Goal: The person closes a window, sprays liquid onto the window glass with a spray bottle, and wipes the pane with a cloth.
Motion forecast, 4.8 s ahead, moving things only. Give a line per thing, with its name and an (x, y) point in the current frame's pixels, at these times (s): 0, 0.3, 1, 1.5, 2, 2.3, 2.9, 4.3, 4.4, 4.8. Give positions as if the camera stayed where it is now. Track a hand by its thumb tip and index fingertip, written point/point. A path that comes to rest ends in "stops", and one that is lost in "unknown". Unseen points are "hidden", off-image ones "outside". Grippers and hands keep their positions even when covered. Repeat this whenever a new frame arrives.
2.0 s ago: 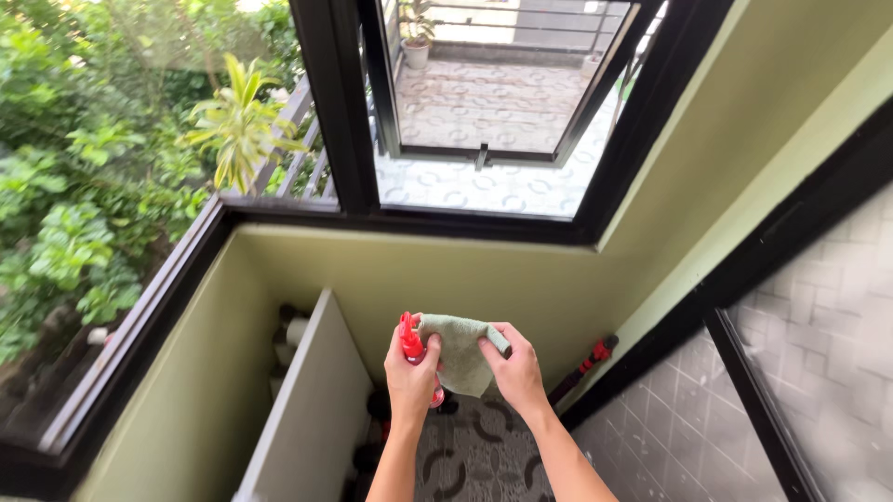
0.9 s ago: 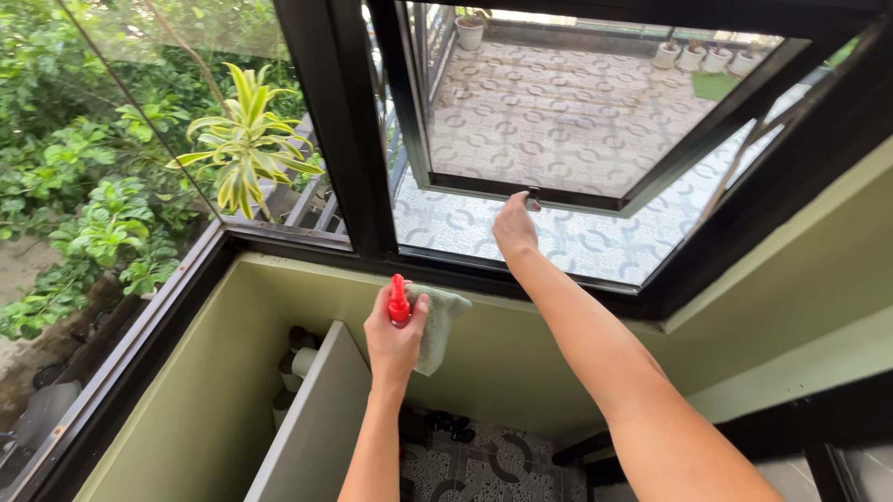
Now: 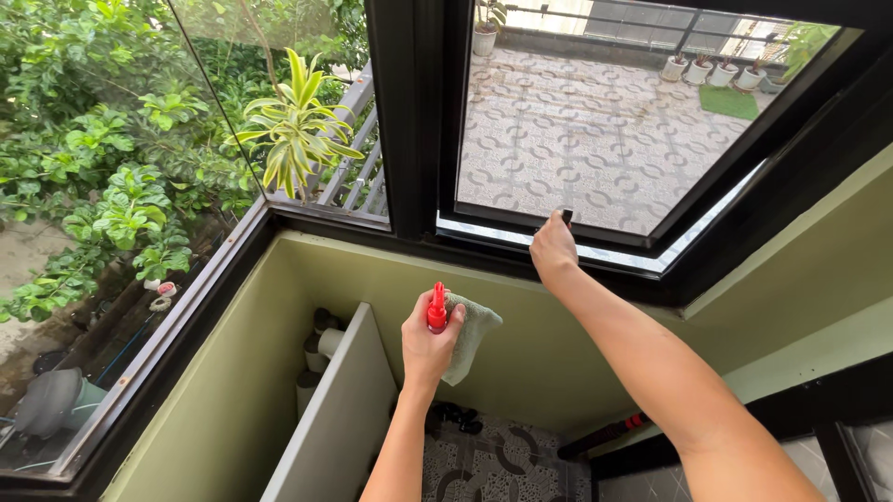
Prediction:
red spray bottle: (437, 317) (433, 317) (436, 316) (462, 279) (528, 86) (549, 55) (551, 78) (506, 179) (503, 195) (472, 287)
light green cloth: (469, 335) (466, 336) (474, 336) (502, 305) (577, 149) (596, 124) (592, 144) (557, 237) (553, 252) (526, 325)
black-framed awning window: (600, 123) (602, 130) (600, 133) (594, 151) stops
left hand: (460, 307)/(446, 295) (457, 307)/(444, 296) (461, 309)/(451, 298) (489, 270)/(478, 257) (577, 74)/(553, 68) (599, 46)/(574, 43) (598, 70)/(571, 69) (555, 172)/(530, 173) (547, 190)/(526, 192) (505, 280)/(499, 261)
right hand: (549, 256)/(554, 246) (555, 275)/(557, 263) (543, 271)/(554, 275) (564, 219)/(576, 219) outside outside outside outside outside (587, 305)/(549, 280)

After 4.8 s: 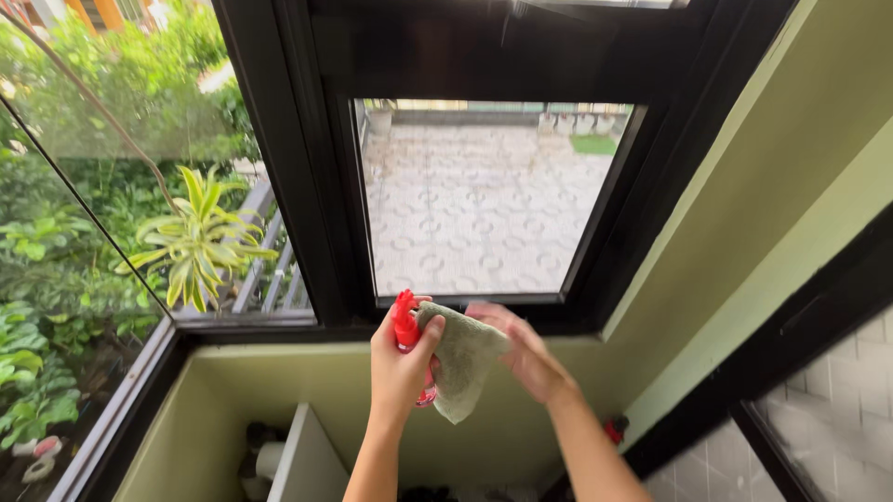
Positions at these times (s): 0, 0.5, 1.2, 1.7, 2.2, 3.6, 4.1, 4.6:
red spray bottle: (409, 335) (433, 362) (567, 328) (446, 379) (458, 378) (390, 352) (391, 340) (402, 296)
light green cloth: (465, 358) (494, 406) (576, 364) (554, 370) (604, 321) (422, 255) (447, 229) (540, 231)
left hand: (438, 322)/(430, 305) (456, 351)/(450, 333) (593, 322)/(578, 306) (464, 364)/(454, 361) (483, 369)/(469, 359) (412, 337)/(398, 327) (414, 326)/(398, 314) (431, 281)/(411, 268)
right hand: (514, 328)/(478, 314) (516, 388)/(507, 391) (588, 340)/(569, 339) (584, 352)/(558, 355) (627, 331)/(617, 307) (426, 283)/(388, 268) (420, 258)/(409, 232) (500, 259)/(508, 223)

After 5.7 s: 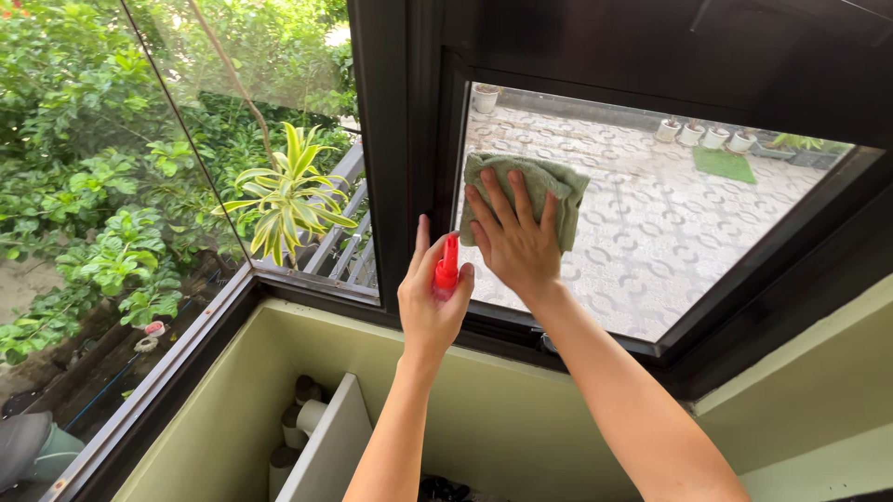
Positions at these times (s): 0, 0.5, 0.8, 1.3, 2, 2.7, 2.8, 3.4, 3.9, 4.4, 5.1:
red spray bottle: (445, 273) (450, 263) (440, 248) (446, 258) (459, 263) (500, 273) (524, 284) (574, 336) (570, 368) (539, 380) (514, 356)
light green cloth: (523, 199) (629, 185) (697, 202) (677, 177) (544, 156) (729, 183) (738, 185) (747, 212) (669, 303) (616, 325) (675, 190)
left hand: (465, 266)/(451, 235) (469, 259)/(458, 229) (462, 238)/(449, 208) (467, 243)/(431, 186) (483, 253)/(471, 220) (519, 266)/(515, 234) (543, 278)/(538, 247) (594, 333)/(591, 302) (591, 366)/(588, 338) (558, 377)/(552, 349) (538, 353)/(535, 322)
right hand: (475, 222)/(471, 185) (559, 203)/(581, 159) (632, 216)/(678, 175) (604, 185)/(650, 139) (494, 181)/(488, 134) (659, 189)/(712, 144) (671, 191)/(728, 146) (682, 223)/(755, 184) (614, 318)/(642, 283) (608, 346)/(572, 321) (596, 207)/(606, 156)

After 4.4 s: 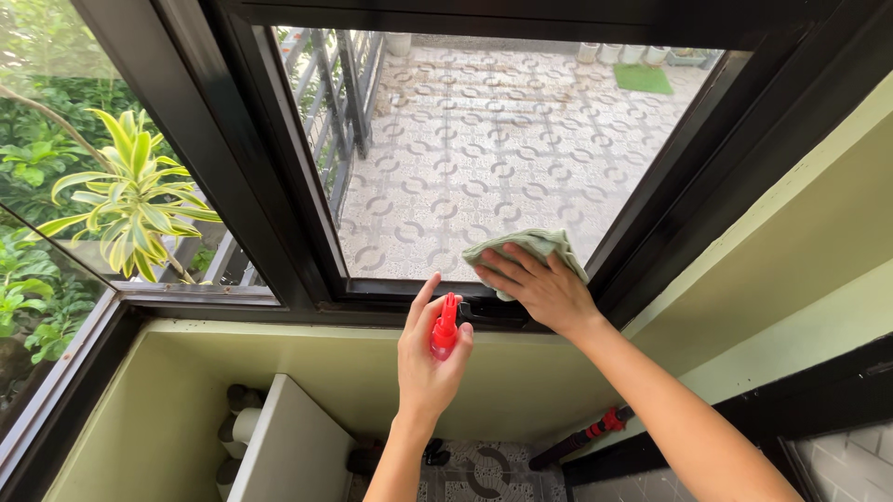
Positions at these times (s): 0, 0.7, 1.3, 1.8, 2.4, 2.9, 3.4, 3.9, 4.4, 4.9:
red spray bottle: (445, 333) (410, 316) (384, 313) (364, 320) (349, 287) (337, 288) (319, 314) (318, 319) (315, 259) (359, 258)
light green cloth: (525, 259) (548, 109) (490, 221) (468, 241) (460, 107) (414, 145) (427, 240) (414, 220) (398, 97) (417, 95)
left hand: (464, 326)/(455, 299) (433, 308)/(426, 276) (406, 303)/(397, 275) (384, 309)/(375, 281) (371, 277)/(359, 241) (360, 274)/(345, 242) (342, 300)/(327, 268) (340, 304)/(326, 272) (340, 251)/(322, 210) (386, 249)/(371, 211)
right hand: (521, 281)/(482, 264) (474, 141)/(471, 80) (459, 249)/(437, 222) (468, 266)/(421, 257) (402, 158)/(384, 104) (366, 186)/(342, 139) (418, 270)/(380, 249) (393, 246)/(362, 215) (345, 126)/(334, 70) (372, 118)/(353, 61)

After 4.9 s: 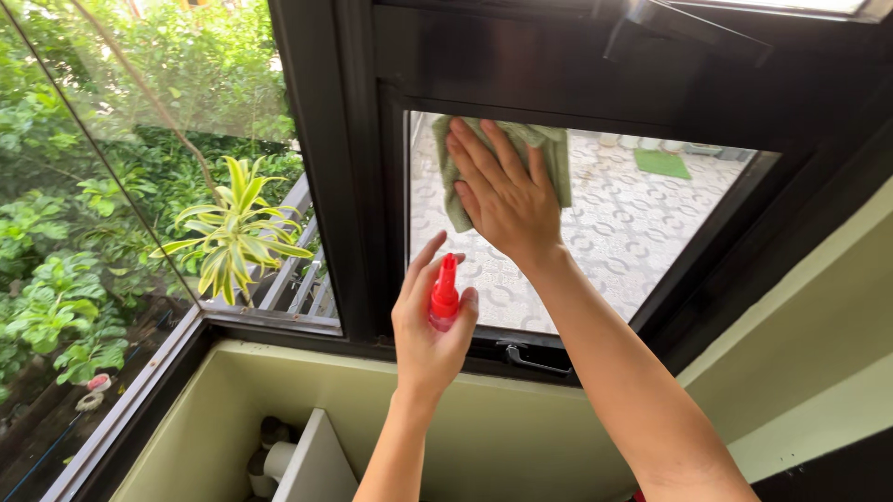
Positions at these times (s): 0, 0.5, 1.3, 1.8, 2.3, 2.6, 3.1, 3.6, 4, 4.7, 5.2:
red spray bottle: (444, 298) (466, 303) (427, 321) (426, 327) (455, 342) (451, 353) (423, 364) (413, 372) (418, 382) (470, 391) (494, 401)
light green cloth: (502, 167) (651, 187) (509, 216) (485, 250) (607, 279) (619, 292) (520, 298) (466, 290) (497, 309) (613, 333) (638, 354)
left hand: (468, 293)/(459, 259) (490, 298)/(486, 260) (448, 311)/(441, 281) (447, 319)/(441, 288) (477, 337)/(472, 306) (474, 347)/(468, 316) (443, 355)/(436, 329) (434, 363)/(425, 338) (439, 373)/(429, 344) (492, 385)/(486, 354) (517, 395)/(510, 365)
right hand: (460, 182)/(454, 136) (589, 196)/(619, 147) (453, 226)/(466, 187) (451, 271)/(442, 241) (554, 292)/(565, 259) (568, 307)/(578, 274) (498, 318)/(477, 294) (450, 318)/(419, 295) (492, 343)/(462, 330) (612, 373)/(600, 358) (619, 375)/(597, 368)

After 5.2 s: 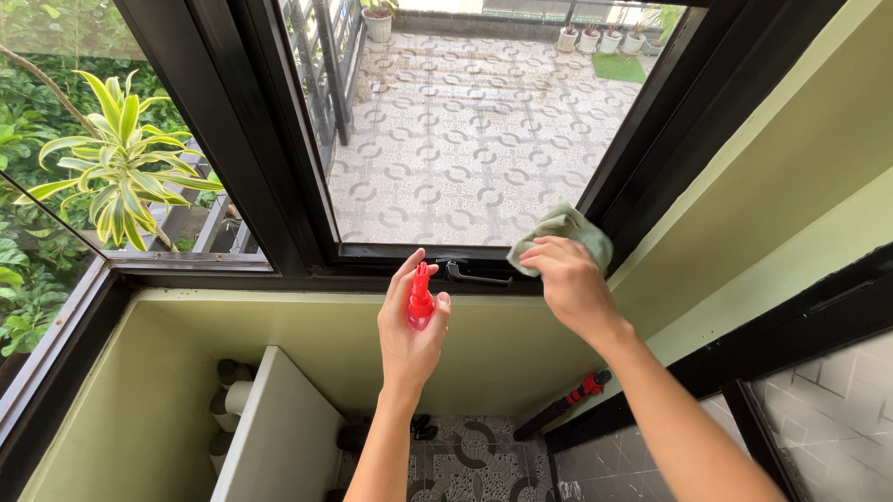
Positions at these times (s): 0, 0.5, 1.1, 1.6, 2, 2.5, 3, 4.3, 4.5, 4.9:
red spray bottle: (420, 303) (462, 294) (483, 274) (472, 198) (404, 178) (268, 221) (301, 258) outside outside outside
light green cloth: (562, 243) (556, 229) (643, 88) (595, 140) (548, 70) (357, 63) (388, 218) outside outside outside
left hand: (442, 294)/(434, 266) (484, 291)/(476, 258) (507, 267)/(501, 235) (499, 190)/(494, 149) (433, 170)/(423, 126) (301, 206)/(279, 161) (324, 229)/(323, 205) outside outside unknown
right hand: (545, 266)/(525, 262) (539, 238)/(542, 203) (612, 97)/(648, 43) (557, 143)/(597, 102) (472, 62)/(513, 7) (322, 84)/(279, 23) (423, 178)/(394, 141) outside outside outside

